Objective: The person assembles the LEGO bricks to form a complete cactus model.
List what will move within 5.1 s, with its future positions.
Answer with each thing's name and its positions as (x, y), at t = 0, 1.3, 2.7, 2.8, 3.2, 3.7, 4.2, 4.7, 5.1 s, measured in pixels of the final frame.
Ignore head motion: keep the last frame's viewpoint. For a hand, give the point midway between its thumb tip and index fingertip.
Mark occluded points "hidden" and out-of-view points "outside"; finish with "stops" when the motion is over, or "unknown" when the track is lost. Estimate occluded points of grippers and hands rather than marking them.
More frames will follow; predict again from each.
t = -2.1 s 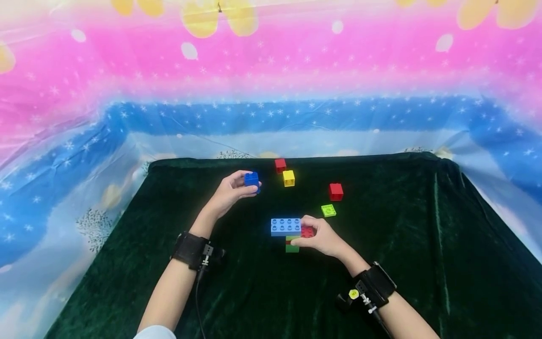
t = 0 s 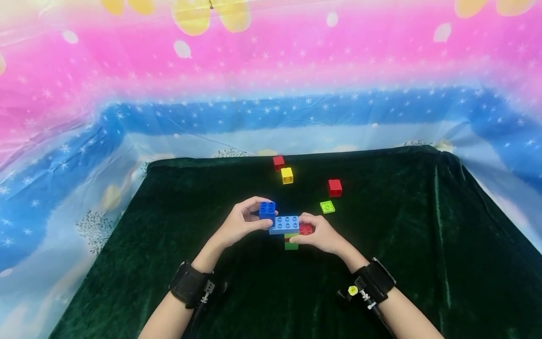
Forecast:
left hand: (267, 210) (268, 213) (267, 214) (268, 214) (270, 213) (278, 220) (280, 221) (280, 218) (280, 215)

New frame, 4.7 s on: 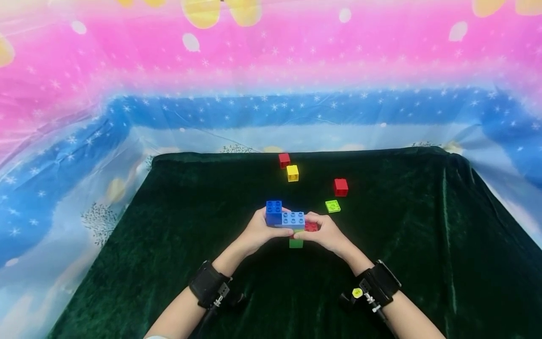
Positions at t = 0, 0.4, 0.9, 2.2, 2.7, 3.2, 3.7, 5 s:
dark blue square brick: (274, 210) (272, 207) (267, 201) stops
partly built LEGO cactus: (295, 227) (295, 226) (291, 217) stops
lime green flat brick: (333, 205) (333, 205) (333, 205) (332, 207) (332, 203) (333, 202) (333, 199) (309, 214)
left hand: (286, 217) (285, 214) (279, 206) (273, 203) (270, 199) stops
right hand: (289, 224) (290, 220) (293, 208) (325, 202) (325, 201) (324, 201) (326, 198) (301, 207)

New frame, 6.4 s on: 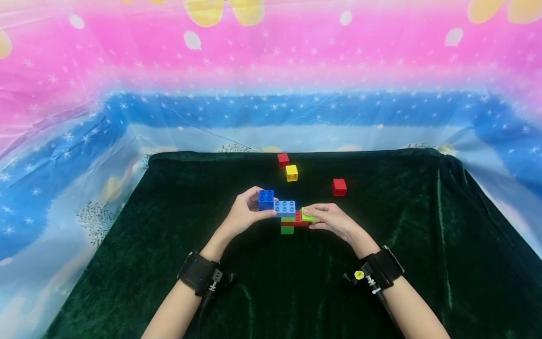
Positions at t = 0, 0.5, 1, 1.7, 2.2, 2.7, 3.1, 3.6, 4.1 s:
right hand: (298, 208) (296, 208) (296, 208) (296, 208) (296, 208) (298, 204) (317, 184) (333, 174) (340, 173)

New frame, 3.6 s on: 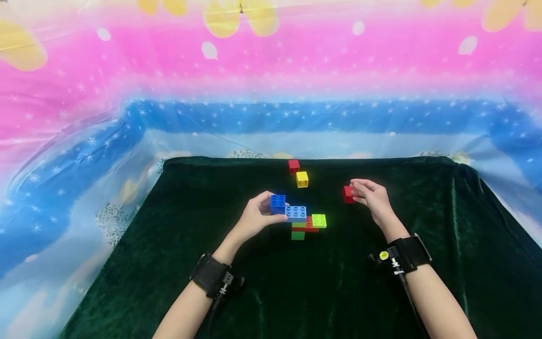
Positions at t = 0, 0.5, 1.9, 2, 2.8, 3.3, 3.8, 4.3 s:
red square brick: (349, 194) (349, 194) (352, 196) (353, 195) (338, 199) (331, 204) stops
right hand: (344, 180) (351, 180) (343, 188) (344, 189) (329, 193) (320, 201) (315, 207) (315, 207)

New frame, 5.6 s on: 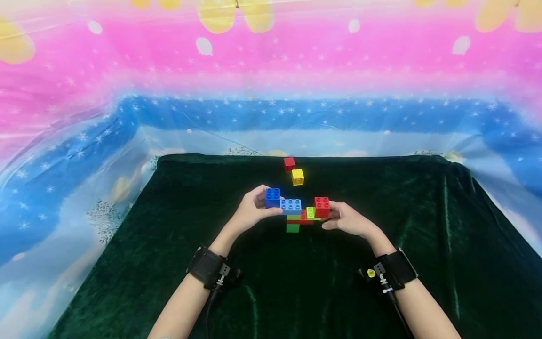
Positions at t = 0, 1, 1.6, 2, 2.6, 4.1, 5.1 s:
yellow square brick: (297, 177) (297, 177) (297, 177) (296, 178) (297, 181) (296, 193) (295, 196)
right hand: (311, 213) (300, 170) (292, 173) (291, 175) (294, 176) (291, 188) (289, 194)

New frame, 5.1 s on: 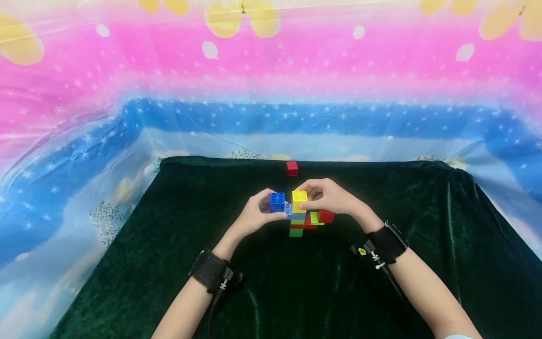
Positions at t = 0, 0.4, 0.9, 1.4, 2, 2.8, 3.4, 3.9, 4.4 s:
right hand: (292, 197) (292, 199) (292, 200) (291, 201) (293, 202) (291, 202) (306, 175) (297, 167) (290, 165)

